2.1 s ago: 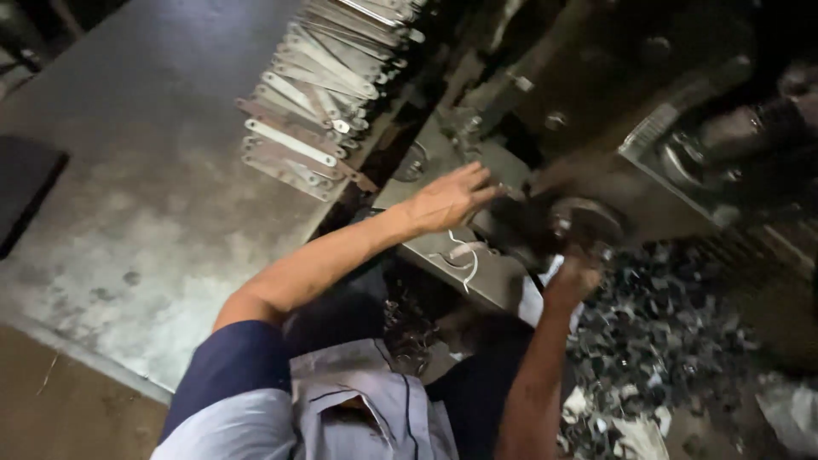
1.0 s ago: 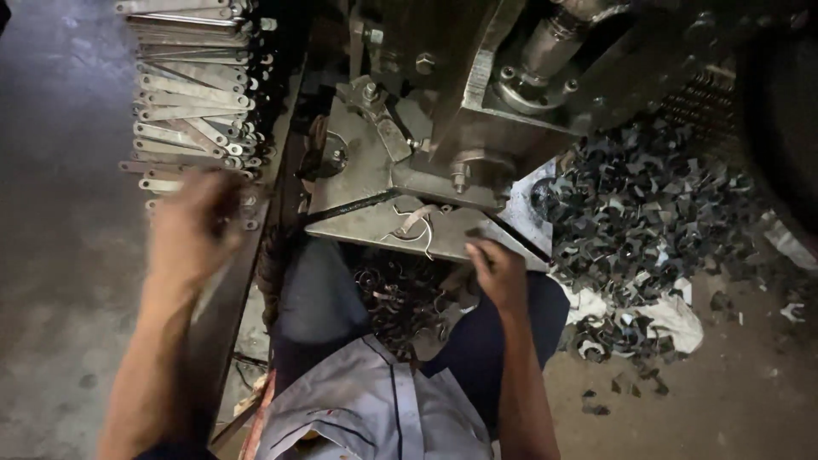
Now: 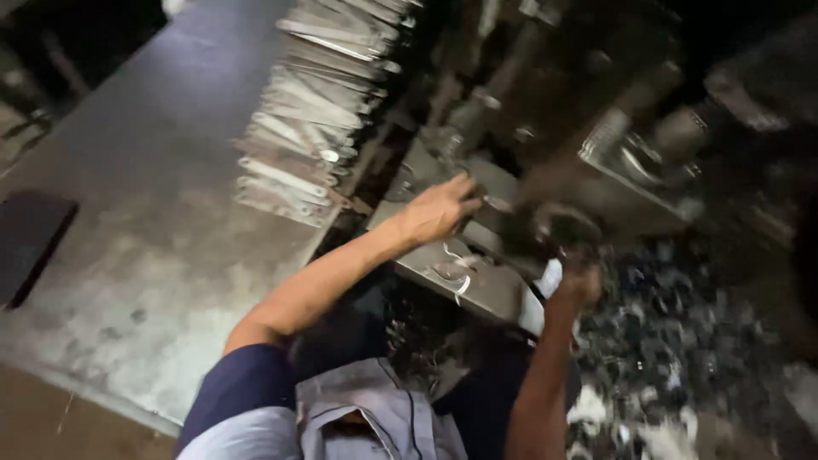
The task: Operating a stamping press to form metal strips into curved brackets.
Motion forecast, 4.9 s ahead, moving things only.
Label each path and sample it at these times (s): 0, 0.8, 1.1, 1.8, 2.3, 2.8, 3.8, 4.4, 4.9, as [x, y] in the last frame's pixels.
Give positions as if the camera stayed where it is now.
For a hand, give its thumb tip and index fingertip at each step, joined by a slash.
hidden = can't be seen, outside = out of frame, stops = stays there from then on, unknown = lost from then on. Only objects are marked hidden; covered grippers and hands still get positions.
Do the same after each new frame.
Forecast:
flat metal strip: [284, 178] [280, 189] [372, 185] [494, 210] hidden hidden hidden hidden hidden
rusty metal strip: [297, 176] [297, 176] [297, 176] [297, 176] [297, 176] [301, 199] [378, 218] [503, 215] hidden
left hand: [460, 221]/[475, 197] [253, 197]/[250, 179] [349, 184]/[354, 169] [469, 200]/[472, 187] [270, 208]/[276, 180] [261, 194]/[263, 175] [340, 209]/[354, 186] [476, 210]/[477, 199] [376, 214]/[391, 193]
right hand: [575, 262]/[569, 262] [523, 307]/[528, 300] [497, 253]/[517, 238] [553, 241]/[562, 234] [546, 307]/[548, 301] [534, 307]/[538, 299] [491, 246]/[515, 226] [540, 253]/[561, 244] [577, 287]/[575, 281]

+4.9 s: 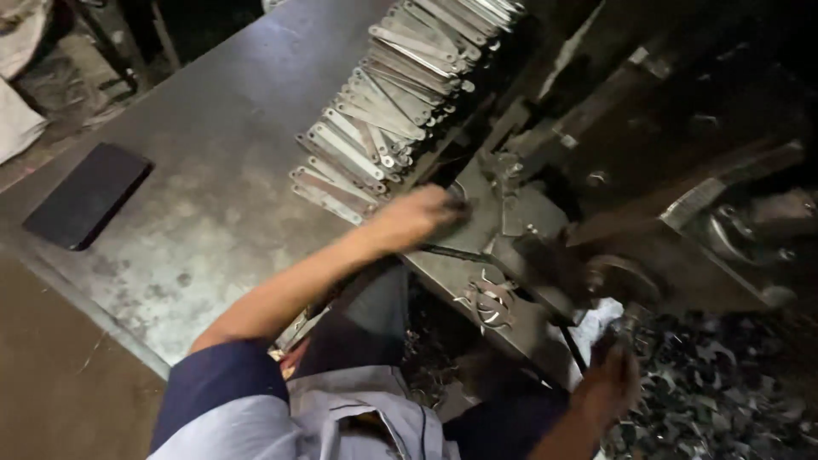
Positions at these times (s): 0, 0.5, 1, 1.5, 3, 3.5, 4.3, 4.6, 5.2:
flat metal strip: [335, 193] [346, 201] [420, 220] [557, 265] hidden hidden hidden hidden hidden
flat metal strip: hidden hidden hidden [331, 192] [501, 273] [541, 258] hidden hidden hidden
flat metal strip: hidden hidden hidden [353, 188] [353, 188] [353, 188] [357, 202] [372, 204] [351, 211]
left hand: [436, 226]/[456, 209] [320, 190]/[326, 179] [396, 212]/[414, 194] [531, 239]/[541, 235] [497, 252]/[503, 243] [521, 249]/[529, 236] [299, 193]/[304, 185] [307, 190]/[317, 182] [286, 212]/[304, 190]
right hand: [616, 353]/[615, 347] [550, 369]/[556, 366] [546, 337]/[553, 329] [580, 306]/[576, 300] [543, 292]/[564, 286] [583, 302]/[606, 300] [574, 364]/[578, 361] [573, 361]/[576, 357] [577, 359]/[583, 357]

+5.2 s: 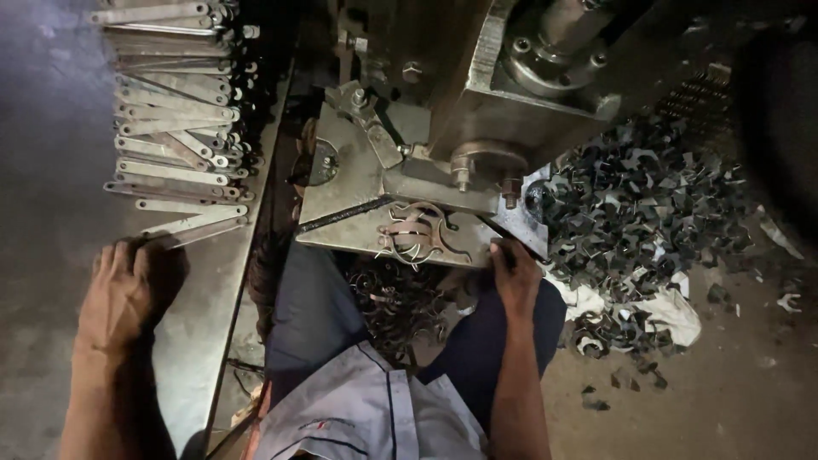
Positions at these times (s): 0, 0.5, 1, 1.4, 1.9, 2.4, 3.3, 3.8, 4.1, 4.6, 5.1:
flat metal strip: [192, 239] [308, 217] [435, 167] [434, 159] hidden hidden hidden hidden hidden hidden hidden
flat metal strip: [207, 233] [207, 233] [207, 233] [207, 233] [150, 250] [190, 211] [422, 166] hidden hidden hidden hidden
flat metal strip: [194, 222] [194, 222] [194, 222] [194, 222] [194, 222] [194, 222] [194, 222] [194, 222] [186, 214] [377, 217] [428, 165]
left hand: [139, 273]/[143, 241] [306, 205]/[309, 189] [401, 163]/[406, 147] [396, 170]/[405, 146] [145, 269]/[141, 251] [152, 235]/[144, 220] [396, 165]/[397, 152] [190, 238]/[193, 211] [160, 237]/[146, 219] [365, 185]/[366, 173] [400, 161]/[404, 145]
right hand: [494, 243]/[499, 238] [433, 196]/[455, 187] [493, 190]/[503, 176] [499, 187]/[513, 178] [493, 256]/[495, 254] [486, 250]/[490, 245] [484, 186]/[495, 173] [503, 245]/[506, 239] [490, 248]/[492, 243] [434, 199]/[451, 170] [490, 181]/[504, 174]

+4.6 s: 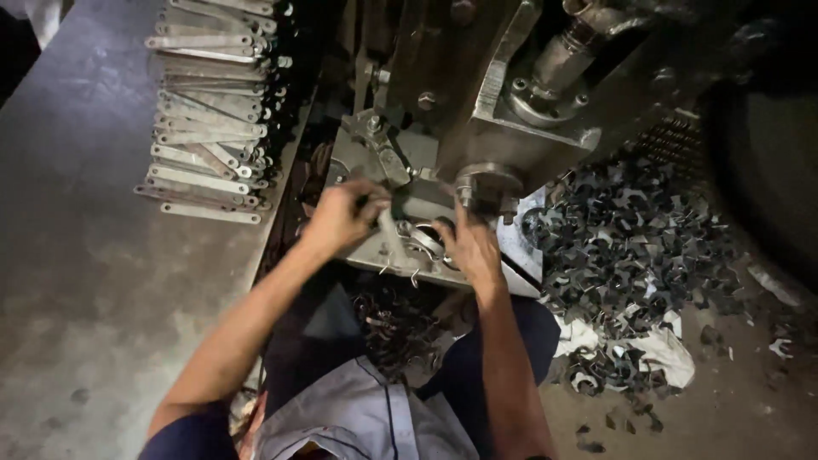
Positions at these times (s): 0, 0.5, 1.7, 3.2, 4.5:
flat metal strip: [392, 236] [439, 193] hidden hidden hidden
bunch of flat metal strips: hidden [201, 185] [201, 185] [201, 185] [186, 214]
left hand: [381, 209]/[381, 198] [413, 188]/[418, 174] [165, 247]/[165, 223] [203, 227]/[197, 192] [238, 197]/[207, 170]
right hand: [444, 226]/[461, 200] [497, 212]/[511, 206] [493, 272]/[496, 265] [514, 272]/[511, 268] [494, 270]/[498, 265]

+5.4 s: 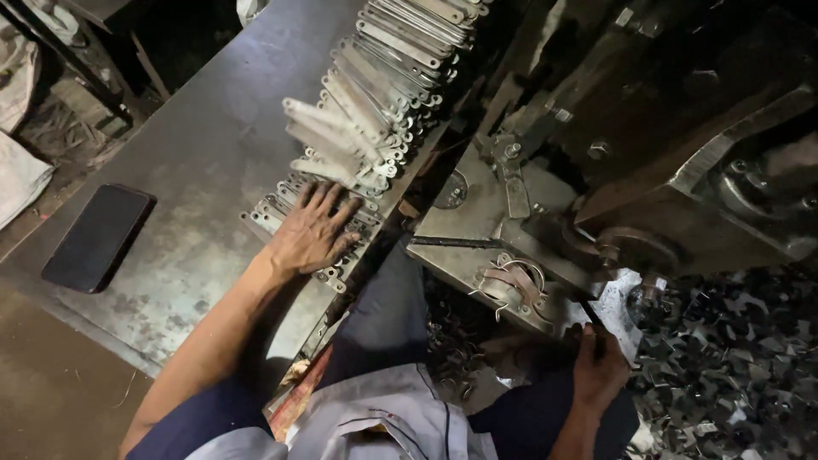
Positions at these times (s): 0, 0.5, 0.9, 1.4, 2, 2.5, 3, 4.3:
bunch of flat metal strips: [307, 233] [304, 250] stops
flat metal strip: hidden hidden [338, 221] [349, 225] [537, 258] [557, 236] hidden hidden
loose heap of metal strips: [335, 138] [335, 138] [335, 138] [335, 138] [335, 138] [335, 138] [335, 138] [325, 177]
left hand: [356, 235]/[356, 196] [350, 248]/[346, 210] [312, 228]/[330, 207] [311, 208]/[324, 194] [518, 216]/[526, 212] [533, 229]/[540, 212] [462, 252]/[485, 227] [312, 197]/[288, 146]
right hand: [590, 330]/[595, 328] [590, 335]/[594, 332] [589, 329]/[593, 327] [592, 329]/[599, 328] [568, 278]/[561, 262] [608, 276]/[636, 270] [640, 296]/[646, 289] [587, 341]/[587, 340]

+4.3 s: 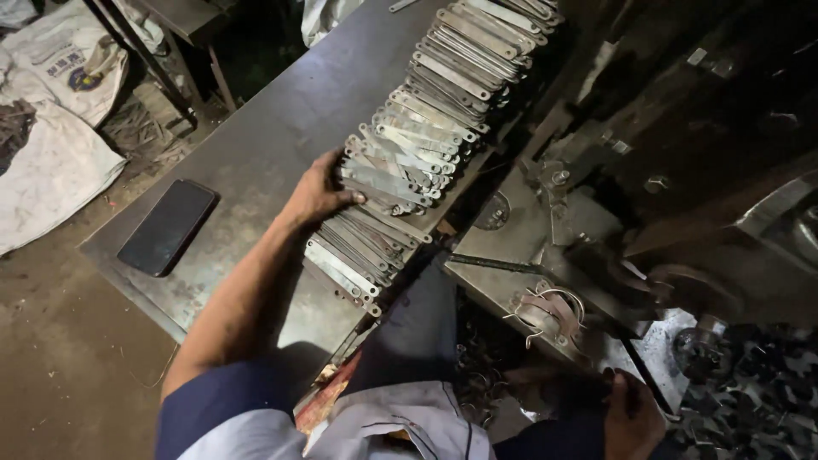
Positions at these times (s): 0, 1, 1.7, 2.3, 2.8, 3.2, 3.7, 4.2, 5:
flat metal strip: hidden [397, 163] [541, 287] [601, 265] [597, 244] hidden hidden hidden hidden
flat metal strip: hidden hidden hidden hidden hidden [370, 200] [372, 176] [554, 265] [587, 265]
left hand: [361, 198]/[345, 147] [370, 167]/[366, 151] [531, 249]/[540, 242] [562, 252]/[577, 240] [533, 246]/[559, 227] [327, 170]/[336, 177] [333, 174]/[341, 170] [544, 243]/[550, 237] [542, 258]/[567, 240]
right hand: [619, 376]/[620, 374] [624, 364]/[619, 369] [586, 296]/[614, 288] [653, 314]/[667, 309] [695, 335]/[695, 324] [643, 381]/[655, 378] [634, 377]/[639, 373] [592, 289]/[617, 286] [669, 322]/[681, 313]

